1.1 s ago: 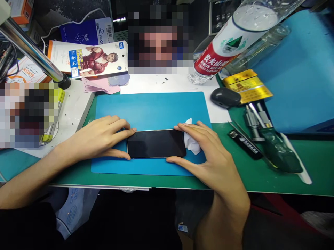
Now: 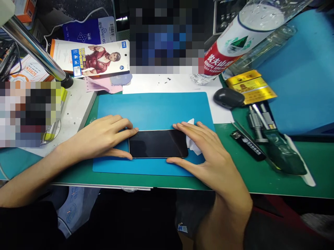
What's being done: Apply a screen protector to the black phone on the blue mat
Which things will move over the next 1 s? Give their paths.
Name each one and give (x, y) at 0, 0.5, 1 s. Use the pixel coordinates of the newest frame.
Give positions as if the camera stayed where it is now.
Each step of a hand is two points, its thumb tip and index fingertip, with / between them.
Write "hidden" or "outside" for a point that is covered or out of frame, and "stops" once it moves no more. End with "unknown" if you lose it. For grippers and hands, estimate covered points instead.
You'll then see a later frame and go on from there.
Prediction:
left hand: (132, 158)/(137, 131) (136, 162)/(137, 130) (136, 164)/(136, 130)
right hand: (166, 156)/(176, 123) (197, 137)/(197, 121) (195, 139)/(189, 133)

